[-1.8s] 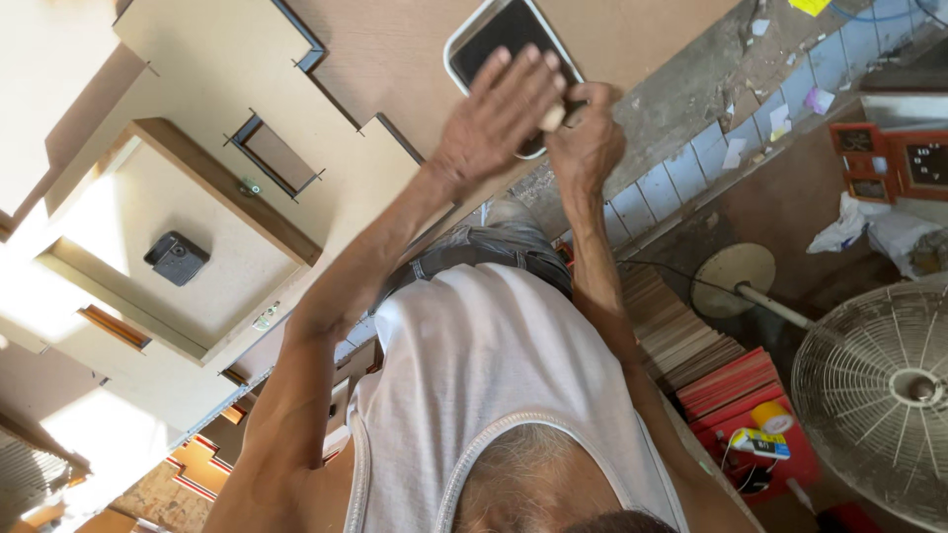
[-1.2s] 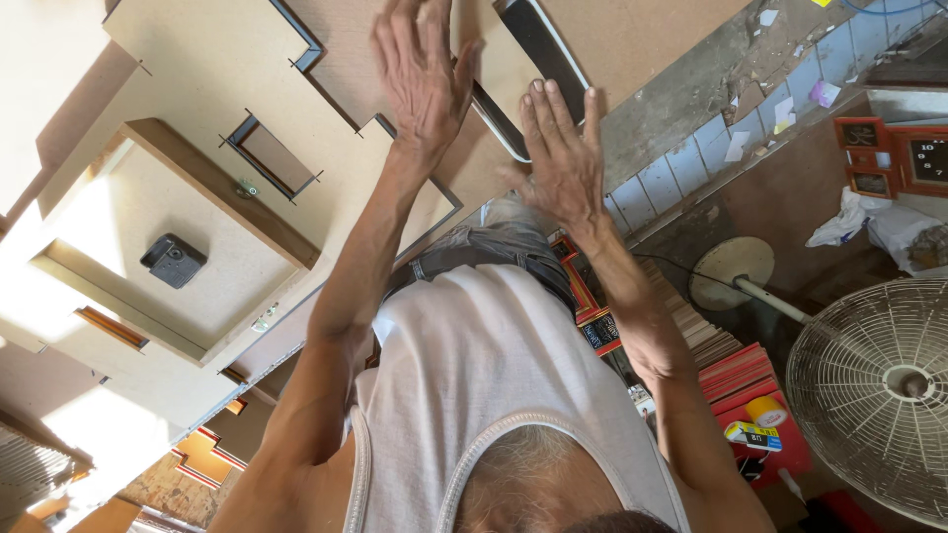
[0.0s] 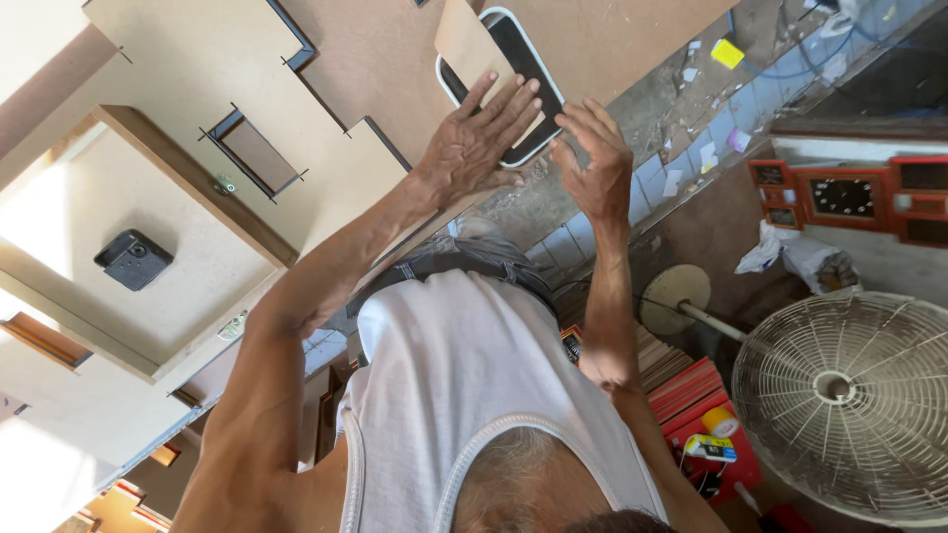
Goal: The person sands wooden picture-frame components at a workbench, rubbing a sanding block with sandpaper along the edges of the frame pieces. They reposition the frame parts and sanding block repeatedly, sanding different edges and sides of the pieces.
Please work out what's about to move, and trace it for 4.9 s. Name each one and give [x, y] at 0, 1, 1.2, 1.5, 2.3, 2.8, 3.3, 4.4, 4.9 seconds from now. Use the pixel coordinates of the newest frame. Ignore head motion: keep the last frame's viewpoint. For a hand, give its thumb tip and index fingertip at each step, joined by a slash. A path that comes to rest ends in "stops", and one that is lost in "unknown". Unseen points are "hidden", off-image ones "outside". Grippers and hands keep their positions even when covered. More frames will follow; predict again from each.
brown paper strip: [477, 56] [496, 42] [494, 39] [502, 60] [540, 134] [563, 123] [372, 320] [252, 268] [250, 271]
left hand: [527, 187]/[538, 94] [526, 155]/[530, 58] [532, 152]/[530, 49] [534, 147]/[521, 57] [536, 101]/[505, 35] [550, 63]/outside [349, 331]/[336, 316] [186, 309]/[171, 318] [178, 318]/[165, 323]
right hand: [558, 145]/[561, 121] [534, 104]/[553, 107] [532, 94]/[544, 93] [550, 132]/[553, 126] [579, 189]/[581, 195] [600, 160]/[601, 151] [396, 318]/[402, 311] [319, 210]/[330, 202] [318, 211]/[330, 202]

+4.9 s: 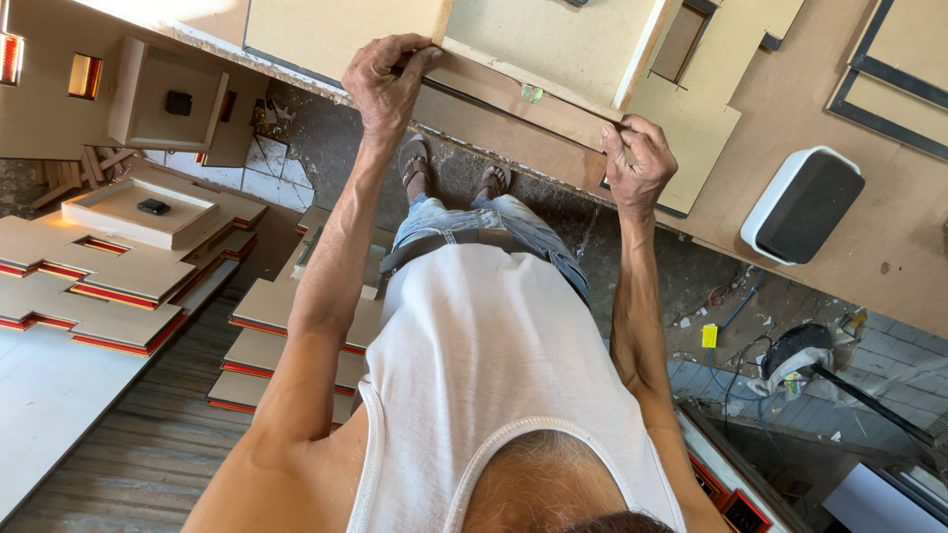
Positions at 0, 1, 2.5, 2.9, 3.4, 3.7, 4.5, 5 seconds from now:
left hand: [438, 46]/[427, 35] [439, 51]/[426, 44] [438, 47]/[422, 34] [459, 60]/[469, 35] [447, 68]/[459, 41] [518, 88]/[537, 20] [510, 84]/[498, 62] [457, 58]/[470, 28]
right hand: [605, 128]/[614, 134] [605, 129]/[613, 133] [600, 129]/[636, 96] [589, 120]/[599, 103] [602, 129]/[601, 110] [548, 100]/[562, 81] [535, 87]/[553, 80] [536, 86]/[555, 79]

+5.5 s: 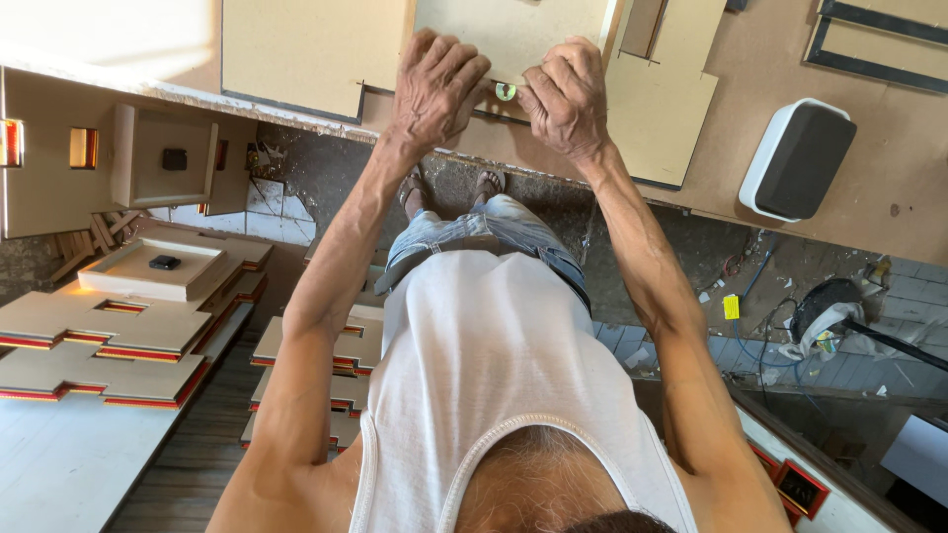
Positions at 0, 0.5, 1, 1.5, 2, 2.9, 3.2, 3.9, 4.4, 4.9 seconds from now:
brown paper strip: [496, 101] [496, 105] [492, 101] [487, 104] [511, 110] [496, 108] [499, 106] [439, 88] [454, 103] [454, 103]
left hand: [488, 81]/[485, 59] [484, 86]/[479, 70] [481, 154]/[487, 114] [439, 135]/[435, 96] [496, 98]/[503, 67] [478, 90]/[494, 71] [483, 88]/[499, 70] [524, 110]/[541, 85] [560, 119]/[581, 105] [571, 82]/[576, 60]
right hand: [509, 87]/[525, 76] [508, 88]/[523, 84] [486, 163]/[497, 119] [558, 176]/[578, 130] [528, 103]/[544, 84] [505, 90]/[515, 76] [508, 93]/[511, 76] [605, 130]/[610, 119] [572, 134]/[582, 122] [599, 131]/[601, 110]

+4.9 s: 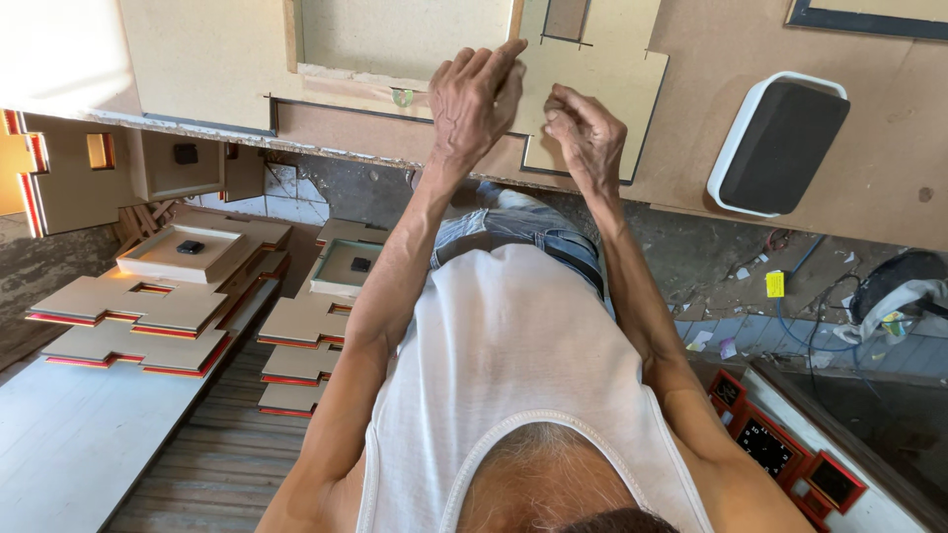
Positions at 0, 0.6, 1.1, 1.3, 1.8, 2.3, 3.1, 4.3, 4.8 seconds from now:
brown paper strip: [385, 96] [380, 89] [449, 102] [456, 107] [452, 109] [431, 91] [398, 65] hidden hidden
stepped wooden wall clock frame: [407, 33] [407, 33] [407, 33] [407, 33] [407, 33] [407, 33] [407, 33] outside outside
left hand: [512, 62]/[513, 36] [493, 58]/[492, 28] [417, 86]/[411, 65] [419, 90]/[421, 73] [427, 94]/[424, 69] [420, 75]/[416, 56] [496, 127]/[463, 75] outside unknown
right hand: [551, 113]/[555, 89] [482, 109]/[532, 44] [488, 98]/[508, 85] [501, 101]/[518, 87] [482, 103]/[537, 88] [456, 70]/[507, 70] [561, 96]/[596, 61] [446, 200]/[443, 166] [354, 60]/[343, 13]

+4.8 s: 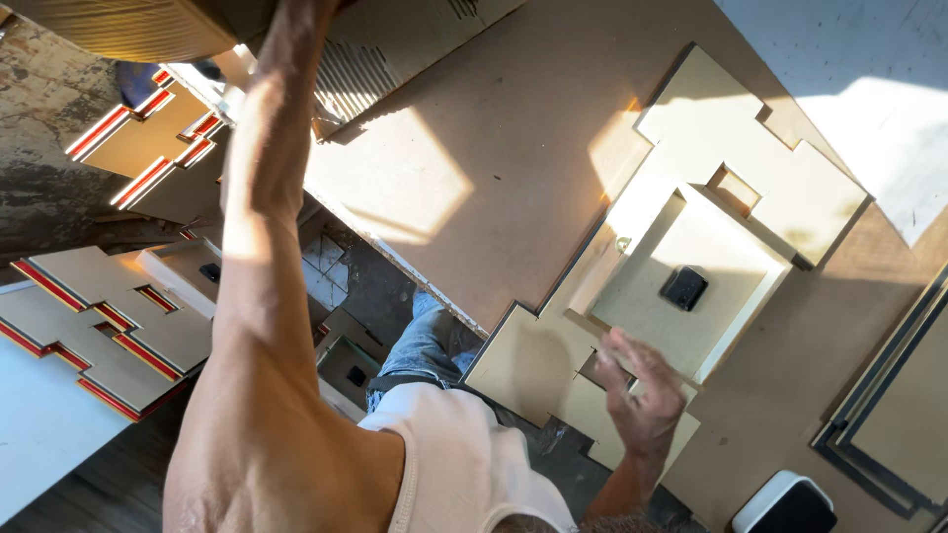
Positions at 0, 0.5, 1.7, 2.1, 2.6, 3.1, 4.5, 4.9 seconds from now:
brown paper strip: hidden hidden outside [729, 517] [746, 493] [738, 508] [737, 511] [741, 494]
right hand: [600, 357]/[616, 335] outside/[571, 405] outside outside [721, 517]/[746, 515] outside outside outside

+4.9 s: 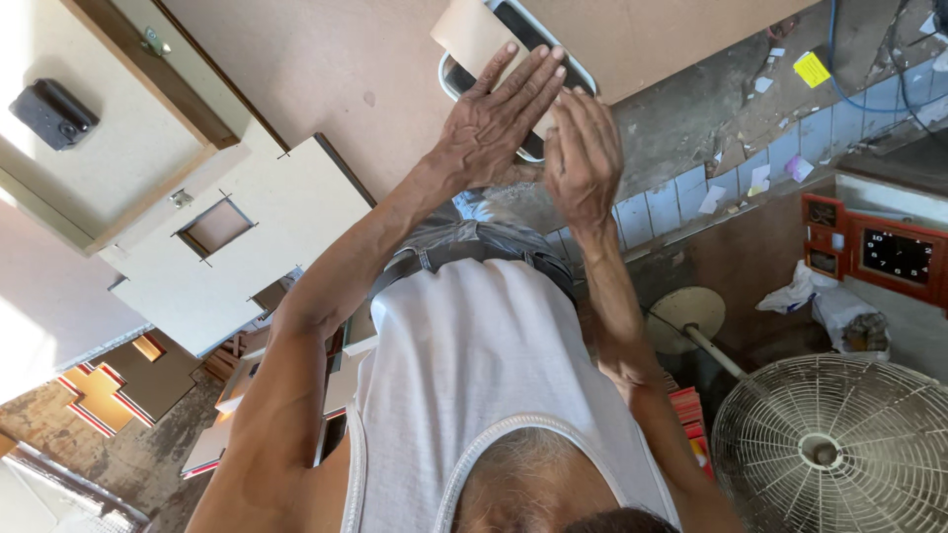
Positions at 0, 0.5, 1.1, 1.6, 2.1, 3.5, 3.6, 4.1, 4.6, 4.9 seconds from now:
brown paper strip: [492, 56] [495, 59] [508, 43] [492, 39] [499, 29] [545, 89] [546, 94] [541, 79] [552, 71] [566, 82]
white tub with black sponge pad: [518, 80] [518, 80] [518, 80] [518, 80] [518, 80] [518, 80] [518, 80] [509, 66] [503, 27] [505, 27]
left hand: [549, 185]/[558, 67] [513, 170]/[516, 53] [501, 147]/[500, 24] [550, 172]/[546, 51] [559, 145]/[544, 36] [546, 52]/outside [544, 50]/outside [548, 155]/[504, 21] [505, 70]/outside [539, 86]/outside
right hand: [549, 130]/[557, 101] [514, 162]/[533, 93] [502, 156]/[506, 66] [554, 154]/[564, 81] [552, 99]/[578, 69] [591, 142]/[597, 142] [590, 147]/[596, 146] [598, 135]/[605, 135] [609, 141]/[616, 142] [623, 158]/[632, 161]

